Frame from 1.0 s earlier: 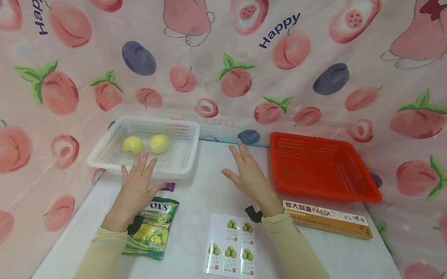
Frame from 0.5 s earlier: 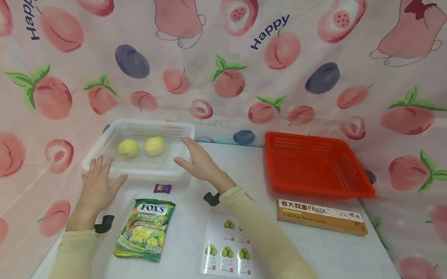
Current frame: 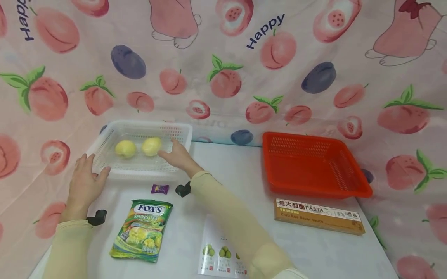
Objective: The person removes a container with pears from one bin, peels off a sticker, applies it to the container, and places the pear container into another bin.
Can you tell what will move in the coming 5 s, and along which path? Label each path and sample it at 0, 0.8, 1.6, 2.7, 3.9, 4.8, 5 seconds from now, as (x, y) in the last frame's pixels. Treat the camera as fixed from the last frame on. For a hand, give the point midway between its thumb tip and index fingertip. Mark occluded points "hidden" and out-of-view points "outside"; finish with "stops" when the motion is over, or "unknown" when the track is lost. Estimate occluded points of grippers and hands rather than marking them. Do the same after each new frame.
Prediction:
clear plastic container with two pears: (138, 148) (138, 148) (137, 148) (138, 148) (145, 136) (210, 141) (218, 152)
left hand: (101, 161) (94, 160) (94, 164) stops
right hand: (167, 145) (165, 147) (160, 148) (161, 147) (178, 134) (244, 145) (252, 154)

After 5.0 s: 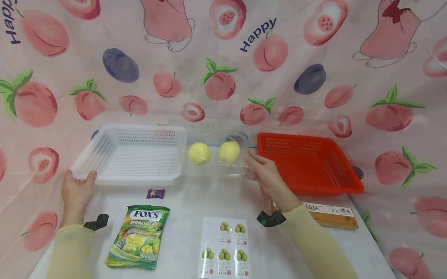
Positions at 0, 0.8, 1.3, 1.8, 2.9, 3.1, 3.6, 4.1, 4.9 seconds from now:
clear plastic container with two pears: (214, 153) (220, 174) stops
left hand: (85, 171) (83, 171) (82, 171) (81, 171) (185, 199) (196, 207) (205, 215) (208, 217) (210, 221)
right hand: (248, 155) (252, 178) (250, 181) (250, 181) (246, 195) (239, 202) (228, 220) (225, 222) (225, 223)

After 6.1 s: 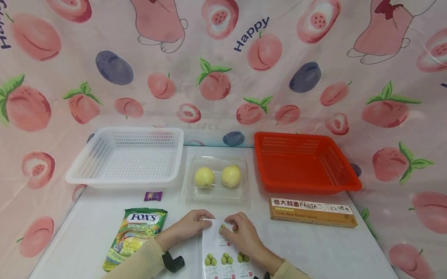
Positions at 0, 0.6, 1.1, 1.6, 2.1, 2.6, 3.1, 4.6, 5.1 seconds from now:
pear label sticker: (224, 235) (225, 234) (223, 234) (222, 233) (222, 231) (222, 224) (225, 198) (220, 170) (219, 172)
left hand: (215, 221) (215, 221) (213, 220) (211, 221) (217, 229) (217, 220) (219, 194) (216, 167) (216, 169)
right hand: (224, 225) (225, 225) (226, 223) (226, 221) (224, 220) (227, 217) (229, 195) (228, 169) (228, 171)

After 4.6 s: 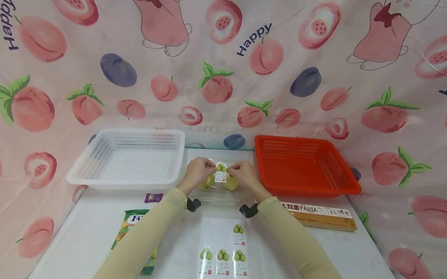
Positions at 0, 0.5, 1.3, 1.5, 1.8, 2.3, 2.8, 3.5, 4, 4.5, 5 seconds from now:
clear plastic container with two pears: (219, 179) (219, 179) (219, 179) (219, 179) (219, 179) (219, 179) (219, 179) (219, 178) (221, 178) (229, 170) (258, 158)
pear label sticker: (221, 172) (220, 174) (220, 173) (220, 173) (220, 173) (220, 173) (220, 173) (221, 172) (223, 172) (230, 163) (258, 148)
left hand: (217, 169) (217, 171) (208, 168) (201, 177) (194, 185) (189, 189) (191, 183) (195, 178) (196, 181) (201, 173) (227, 156)
right hand: (229, 171) (228, 173) (244, 168) (267, 167) (311, 168) (356, 175) (357, 180) (356, 184) stops

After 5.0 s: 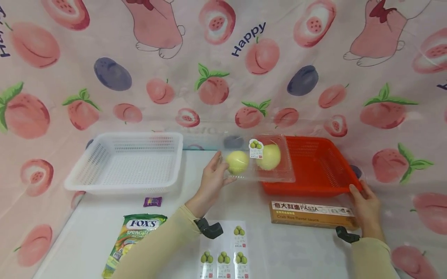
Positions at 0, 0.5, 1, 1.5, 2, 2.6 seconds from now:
clear plastic container with two pears: (256, 159) (290, 157) (301, 159) (306, 163) (302, 164) (303, 166)
pear label sticker: (256, 149) (290, 144) (303, 147) (307, 155) (304, 157) (305, 159)
left hand: (225, 158) (259, 150) (275, 151) (282, 156) (281, 157) (282, 161)

